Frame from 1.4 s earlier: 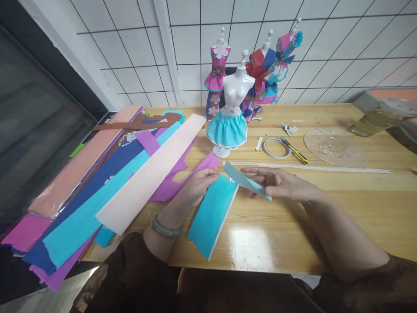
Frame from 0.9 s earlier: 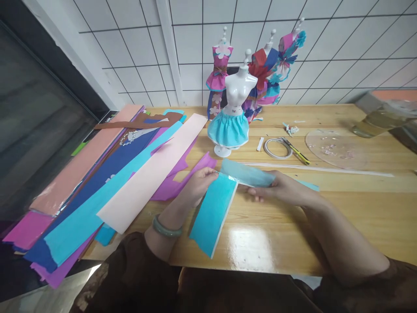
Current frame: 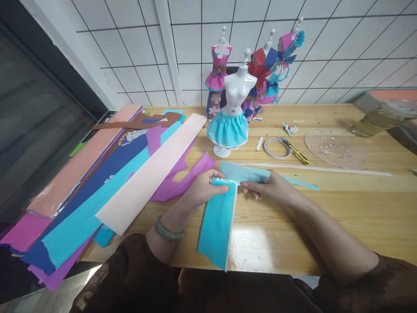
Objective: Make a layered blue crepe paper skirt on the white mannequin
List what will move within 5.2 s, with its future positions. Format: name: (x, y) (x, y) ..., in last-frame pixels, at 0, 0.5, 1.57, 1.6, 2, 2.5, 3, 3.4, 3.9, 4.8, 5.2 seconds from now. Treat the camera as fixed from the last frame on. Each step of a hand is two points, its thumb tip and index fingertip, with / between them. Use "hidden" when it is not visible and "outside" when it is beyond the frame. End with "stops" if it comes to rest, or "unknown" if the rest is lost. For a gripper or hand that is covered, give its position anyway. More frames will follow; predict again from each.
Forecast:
long turquoise crepe paper strip: (218, 223) (215, 232) (209, 219) (209, 219) (209, 219) (209, 218) (209, 219) (209, 218) (210, 223) (225, 222) (224, 224)
short pale blue crepe paper piece: (245, 173) (271, 203) (258, 179) (258, 179) (255, 178) (242, 176) (243, 176) (255, 173) (274, 198) (274, 213) (252, 207)
left hand: (232, 189)/(225, 180) (241, 207)/(243, 196) (231, 190)/(231, 179) (231, 190)/(231, 179) (230, 189)/(229, 179) (229, 189)/(229, 179) (229, 189)/(228, 180) (227, 187)/(227, 179) (230, 194)/(234, 175) (242, 188)/(234, 168) (245, 199)/(240, 171)
right hand: (243, 185)/(243, 191) (252, 178)/(238, 172) (250, 192)/(240, 181) (251, 193)/(240, 183) (255, 193)/(243, 188) (255, 187)/(249, 187) (258, 186)/(253, 186) (265, 182)/(261, 181) (264, 178)/(263, 178) (258, 187)/(256, 188) (247, 187)/(236, 178)

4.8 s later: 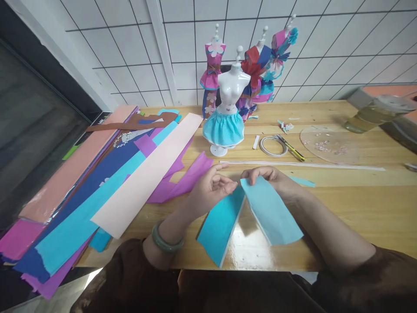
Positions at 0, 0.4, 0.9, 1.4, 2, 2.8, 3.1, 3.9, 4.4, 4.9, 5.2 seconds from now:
short pale blue crepe paper piece: (271, 211) (249, 206) (236, 172) (239, 164) (248, 163) (244, 166) (239, 168) (248, 169) (245, 170) stops
left hand: (238, 187)/(231, 167) (242, 198)/(236, 170) (231, 179)/(220, 163) (227, 173)/(217, 161) (228, 191)/(221, 179) (232, 189)/(227, 178) (231, 181)/(226, 168) (236, 180)/(233, 180) stops
right hand: (254, 186)/(253, 186) (244, 186)/(232, 178) (248, 176)/(243, 162) (257, 162)/(249, 161) (254, 166)/(251, 161) (252, 173)/(245, 158) (248, 177)/(241, 162) (251, 181)/(250, 182) (249, 180)/(254, 186) (248, 184)/(247, 183) (248, 184)/(246, 180)

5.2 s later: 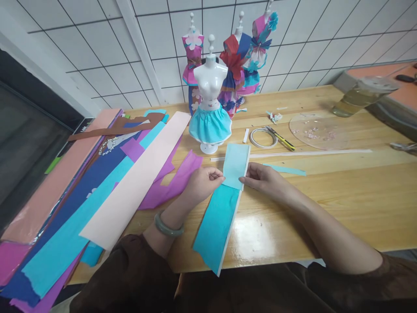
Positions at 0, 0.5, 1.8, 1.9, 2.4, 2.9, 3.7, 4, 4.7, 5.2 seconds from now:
left hand: (225, 178)/(224, 179) (225, 177)/(223, 178) (224, 178)/(224, 179) (224, 179)/(224, 179) (223, 180)/(224, 172) (223, 180)/(226, 169) (223, 181)/(228, 170) (223, 181)/(227, 171) (223, 181)/(227, 174) (223, 181)/(227, 177)
right hand: (239, 180)/(237, 176) (239, 179)/(236, 175) (240, 180)/(240, 179) (240, 181)/(240, 179) (241, 182)/(241, 179) (241, 182)/(241, 179) (249, 185)/(236, 178) (245, 195)/(232, 195) (250, 193)/(238, 195) (251, 193)/(239, 198)

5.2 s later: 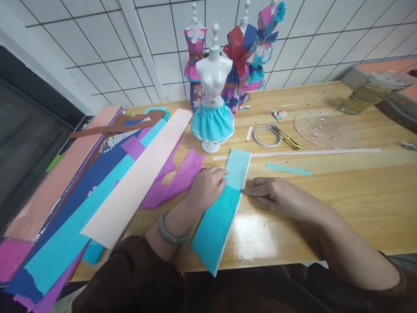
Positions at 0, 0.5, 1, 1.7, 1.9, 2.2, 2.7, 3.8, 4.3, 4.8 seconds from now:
long turquoise crepe paper strip: (216, 228) (216, 228) (216, 228) (216, 228) (216, 228) (216, 228) (218, 226) (221, 225) (234, 215) (238, 220)
short pale blue crepe paper piece: (237, 169) (237, 169) (237, 169) (237, 169) (237, 169) (237, 169) (238, 169) (253, 166) (237, 162) (239, 160)
left hand: (226, 180)/(229, 176) (224, 179)/(229, 176) (217, 172)/(222, 169) (225, 182)/(222, 182) (226, 182)/(223, 184) (227, 181)/(225, 185) (226, 181)/(226, 172) (242, 186)/(235, 178) (234, 174)/(223, 166) (227, 166)/(223, 164)
right hand: (254, 193)/(242, 198) (253, 192)/(241, 195) (257, 184)/(251, 188) (250, 188)/(245, 193) (250, 187)/(246, 192) (251, 186)/(245, 190) (251, 186)/(246, 191) (256, 178)/(259, 188) (253, 183)/(240, 171) (249, 175)/(243, 166)

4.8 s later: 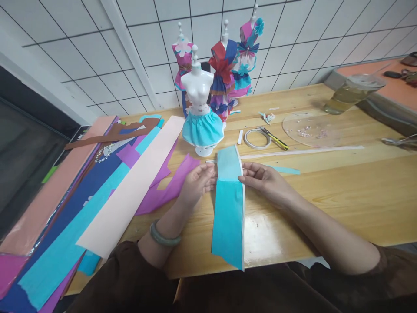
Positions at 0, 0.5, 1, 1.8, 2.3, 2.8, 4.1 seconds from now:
long turquoise crepe paper strip: (229, 222) (224, 222) (232, 231) (233, 225) (233, 222) (226, 228) (225, 227)
short pale blue crepe paper piece: (229, 163) (228, 164) (222, 167) (216, 170) (219, 167) (212, 172) (198, 171)
left hand: (218, 169)/(216, 168) (221, 174)/(216, 164) (233, 188)/(234, 186) (228, 184)/(231, 181) (229, 186)/(232, 181) (225, 184)/(224, 179) (218, 180)/(215, 176)
right hand: (239, 177)/(234, 168) (238, 179)/(232, 170) (234, 185)/(226, 173) (236, 179)/(232, 182) (235, 181)/(237, 187) (234, 188)/(228, 189) (286, 139)/(281, 136)

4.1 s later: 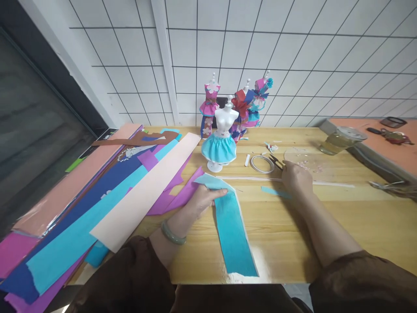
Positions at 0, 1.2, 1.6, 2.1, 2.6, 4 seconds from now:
long turquoise crepe paper strip: (235, 233) hidden (243, 221) (243, 220) (243, 220) (244, 226)
short pale blue crepe paper piece: (212, 182) hidden (210, 178) (210, 178) (212, 179) (229, 180)
yellow and black thread snips: (279, 163) (242, 194) (241, 194) (241, 193) (245, 189) (253, 177)
right hand: (287, 168)/(283, 165) (239, 192)/(237, 203) (238, 190)/(241, 204) (238, 190)/(240, 203) (243, 183)/(238, 197) (243, 184)/(251, 194)

